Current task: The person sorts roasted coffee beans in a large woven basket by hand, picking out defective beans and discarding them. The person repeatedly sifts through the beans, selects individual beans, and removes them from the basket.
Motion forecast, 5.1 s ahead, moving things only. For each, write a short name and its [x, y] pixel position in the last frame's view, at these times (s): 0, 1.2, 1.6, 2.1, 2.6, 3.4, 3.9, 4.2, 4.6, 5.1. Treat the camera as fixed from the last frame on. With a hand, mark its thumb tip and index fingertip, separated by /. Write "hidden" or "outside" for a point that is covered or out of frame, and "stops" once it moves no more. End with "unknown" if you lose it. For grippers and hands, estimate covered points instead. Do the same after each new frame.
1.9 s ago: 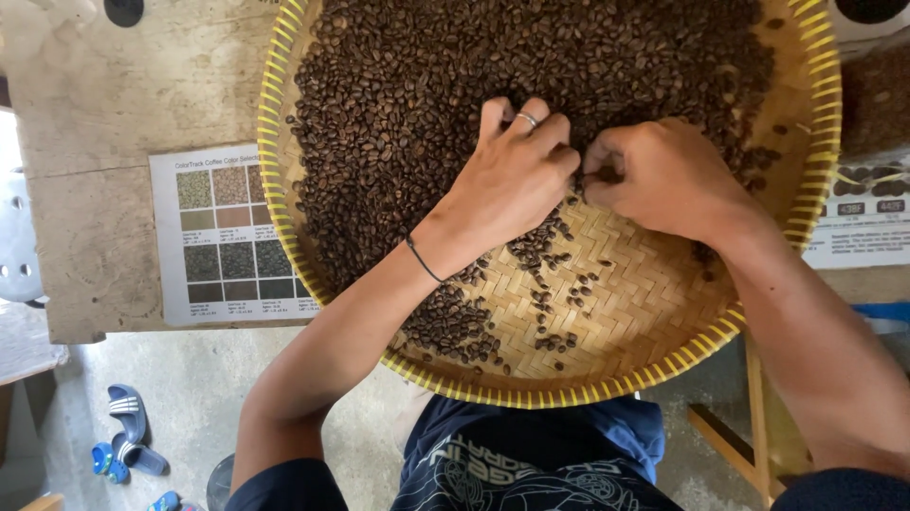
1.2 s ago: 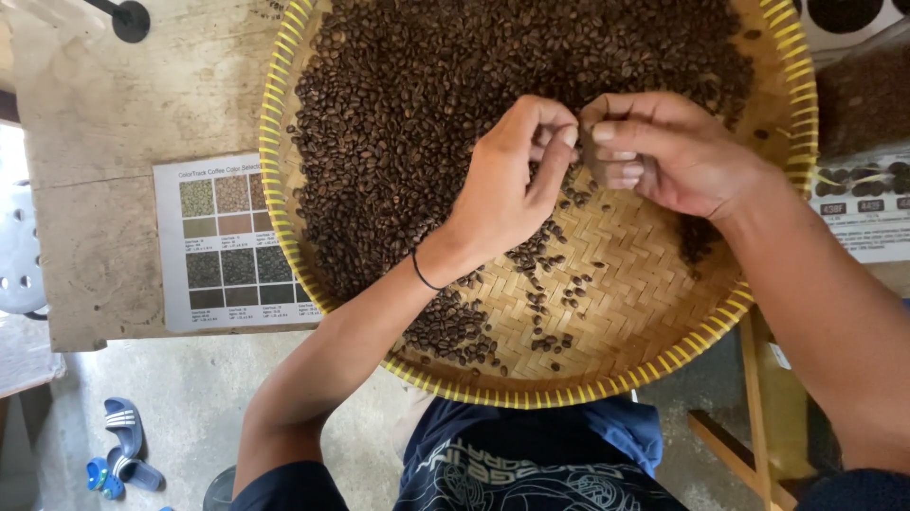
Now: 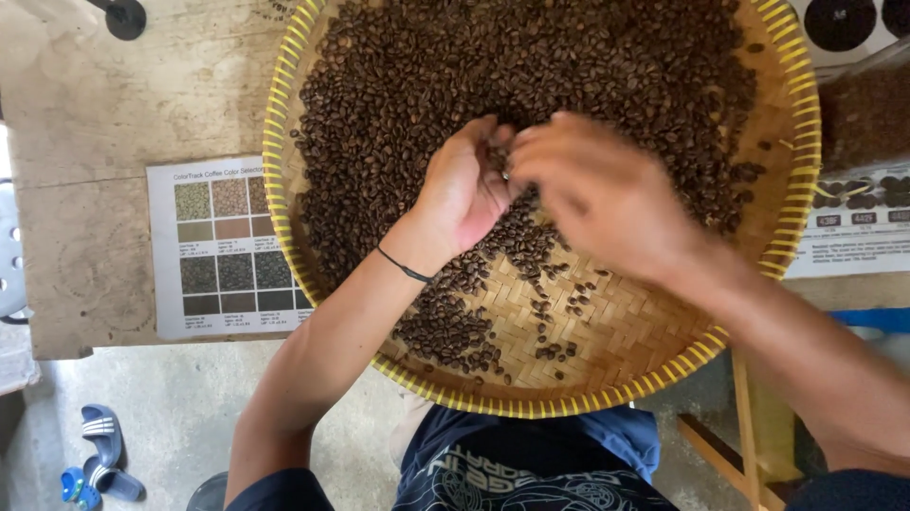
small handful of coffee beans: [499, 159] hidden hidden hidden [440, 124] [457, 137] [467, 145] hidden hidden hidden
pile of roasted coffee beans: [505, 99] [505, 99] [505, 99] [505, 99] [505, 99] [505, 99] [505, 99] [505, 99] [456, 153] [476, 152]
left hand: [493, 121]/[504, 134] [417, 72]/[419, 105] [395, 66]/[400, 103] [409, 70]/[427, 94] [432, 75]/[468, 92] [405, 67]/[408, 114] [473, 91]/[499, 109] [438, 79]/[447, 123] [355, 59]/[370, 103] [372, 66]/[393, 78]
right hand: [538, 177]/[517, 177] [500, 124]/[488, 119] [483, 177]/[475, 162] [471, 168]/[462, 149] [476, 124]/[476, 117] [480, 199]/[472, 182] [473, 140]/[476, 134] [499, 169]/[499, 178] [460, 214]/[443, 138] [558, 126]/[543, 119]

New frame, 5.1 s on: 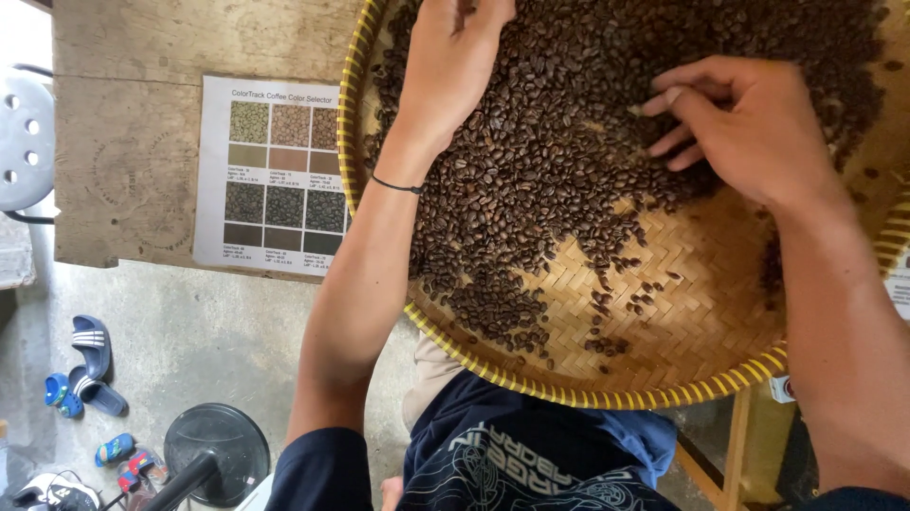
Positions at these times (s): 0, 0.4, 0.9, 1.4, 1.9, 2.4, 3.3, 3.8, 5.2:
pile of roasted coffee beans: [583, 106] [592, 88] stops
left hand: outside/[513, 2] outside [541, 15]/[510, 52] [579, 36]/[559, 87] outside/[485, 45] [539, 7]/[532, 74] [567, 39]/[541, 99] [533, 7]/[505, 79] [546, 13]/[550, 73]
right hand: [670, 95]/[652, 86] [534, 172]/[521, 163] [523, 181]/[526, 170] [615, 60]/[601, 51] [607, 68]/[586, 17] [552, 146]/[545, 128] [578, 102]/[582, 91] [550, 133]/[543, 114] [566, 72]/[572, 69]

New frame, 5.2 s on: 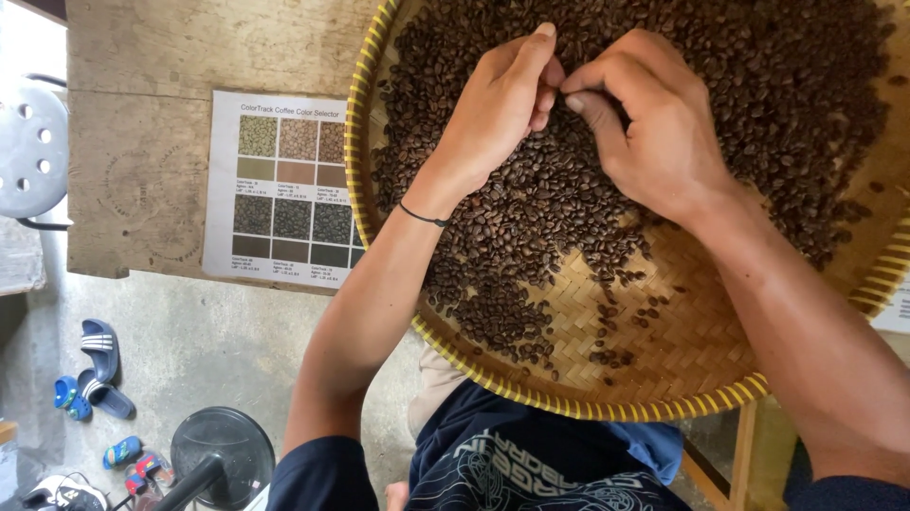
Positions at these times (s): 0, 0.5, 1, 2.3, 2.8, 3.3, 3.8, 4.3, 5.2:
pile of roasted coffee beans: [580, 135] [580, 135] [580, 135] [580, 135] [580, 135] [580, 135] [599, 105] [600, 101] [626, 103]
left hand: [551, 33]/[555, 90] [548, 30]/[510, 98] [562, 45]/[565, 112] [515, 8]/[509, 94] outside/[470, 79] [526, 18]/[532, 96] outside/[467, 65] [492, 1]/[483, 78] [524, 58]/[540, 75]
right hand: [571, 90]/[576, 87] [569, 163]/[559, 152] [589, 115]/[588, 107] [555, 117]/[548, 107] [472, 179]/[474, 165] [556, 118]/[535, 90] [483, 224]/[486, 125] [694, 104]/[670, 74] [737, 90]/[741, 34]

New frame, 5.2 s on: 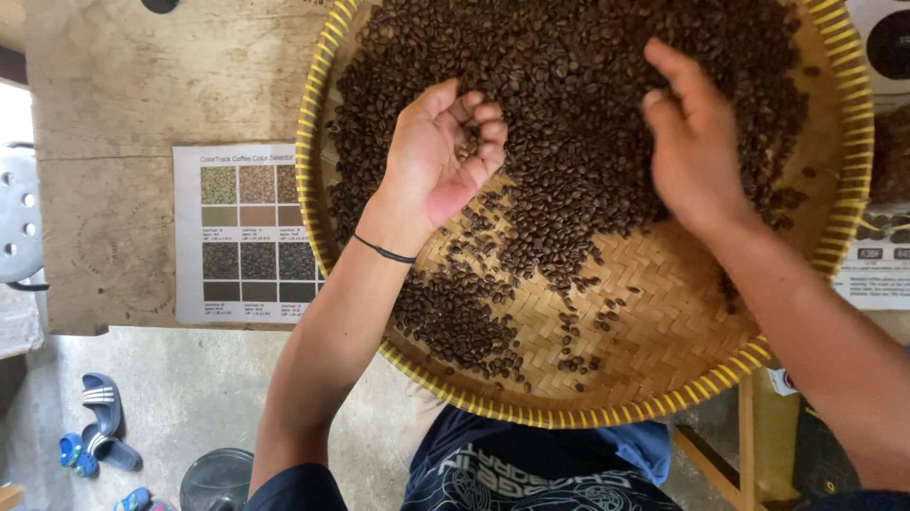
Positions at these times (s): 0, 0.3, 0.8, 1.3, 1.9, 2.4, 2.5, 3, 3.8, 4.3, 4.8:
pile of roasted coffee beans: [555, 121] [543, 125] [543, 134] stops
left hand: [455, 89]/[469, 104] [455, 82]/[448, 122] [454, 79]/[465, 127] [489, 108]/[481, 143] [509, 136]/[509, 152] [468, 182]/[466, 186] [459, 192]/[453, 182] [471, 156]/[469, 152] [450, 85]/[442, 132] [434, 83]/[445, 134] [480, 162]/[480, 162]
right hand: [654, 98]/[651, 46] [507, 221]/[517, 134] [528, 267]/[477, 256] [575, 261]/[556, 245] [665, 231]/[654, 203] [598, 240]/[584, 200] [606, 210]/[587, 183] [502, 152]/[496, 126] [504, 105]/[489, 91] [490, 149]/[475, 133] [522, 113]/[520, 104]

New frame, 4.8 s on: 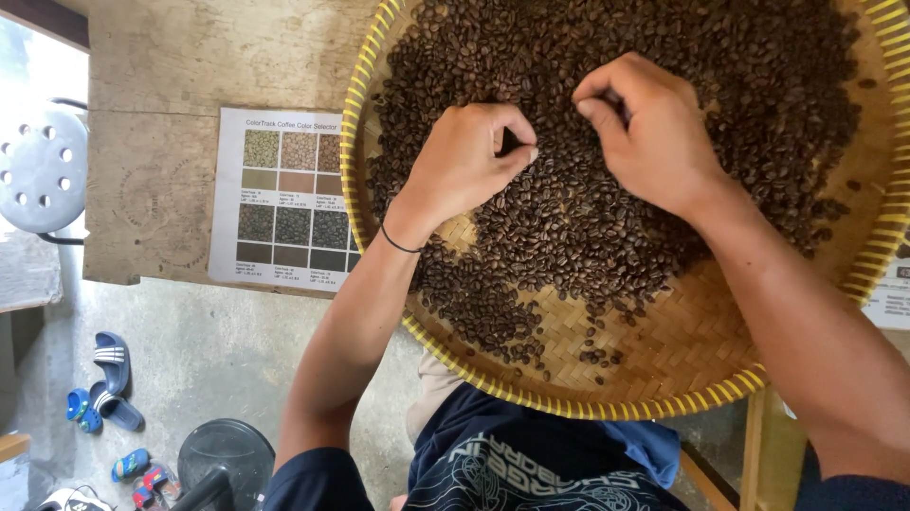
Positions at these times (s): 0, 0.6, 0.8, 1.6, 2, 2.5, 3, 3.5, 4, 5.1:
left hand: [535, 151]/[535, 151] [524, 128]/[536, 133] [502, 88]/[486, 112] [520, 83]/[519, 129] [560, 173]/[560, 183] [547, 195]/[557, 195] [531, 170]/[537, 182] [547, 130]/[544, 154] [554, 108]/[565, 148] [835, 188]/[886, 115]
right hand: [585, 105]/[583, 97] [619, 95]/[615, 86] [654, 83]/[620, 97] [560, 202]/[553, 190] [623, 131]/[619, 133] [601, 128]/[587, 141] [551, 219]/[547, 221] [551, 225]/[545, 220] [553, 161]/[549, 157] [725, 38]/[721, 54]

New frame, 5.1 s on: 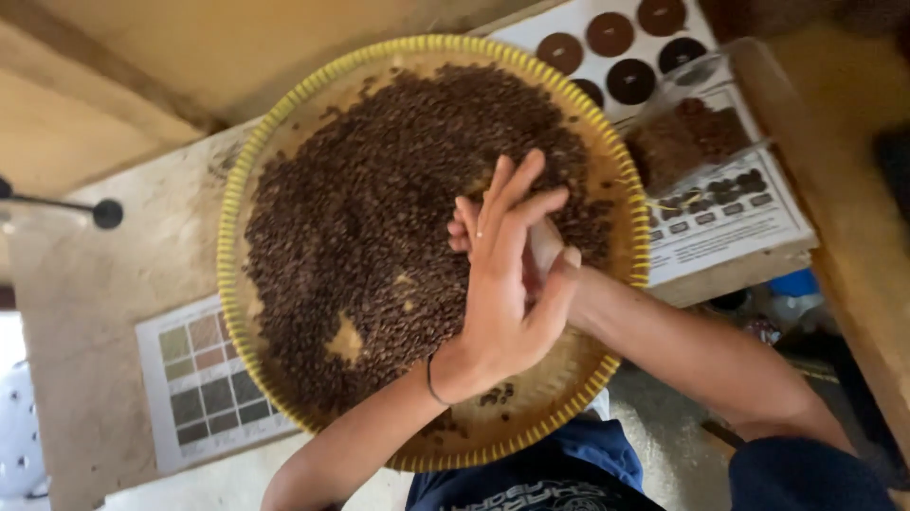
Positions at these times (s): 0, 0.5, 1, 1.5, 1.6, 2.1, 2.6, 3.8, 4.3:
pile of roasted coffee beans: [405, 227] [405, 227] [405, 227] [461, 236] [463, 238] [459, 249] [457, 244] [450, 255] [450, 255]
left hand: [564, 251]/[569, 196] [521, 259]/[523, 224] [485, 294]/[486, 257] [437, 240]/[400, 193] [415, 235]/[378, 193] [371, 230]/[359, 201] [376, 230]/[363, 204] [433, 211]/[431, 215] [425, 208]/[415, 213]
right hand: [483, 170]/[486, 179] [710, 76]/[729, 147] [743, 124]/[728, 88] [543, 195]/[546, 144] [521, 197]/[535, 144] [406, 289]/[394, 245] [452, 308]/[432, 300] [471, 191]/[468, 186] [445, 175]/[437, 161]

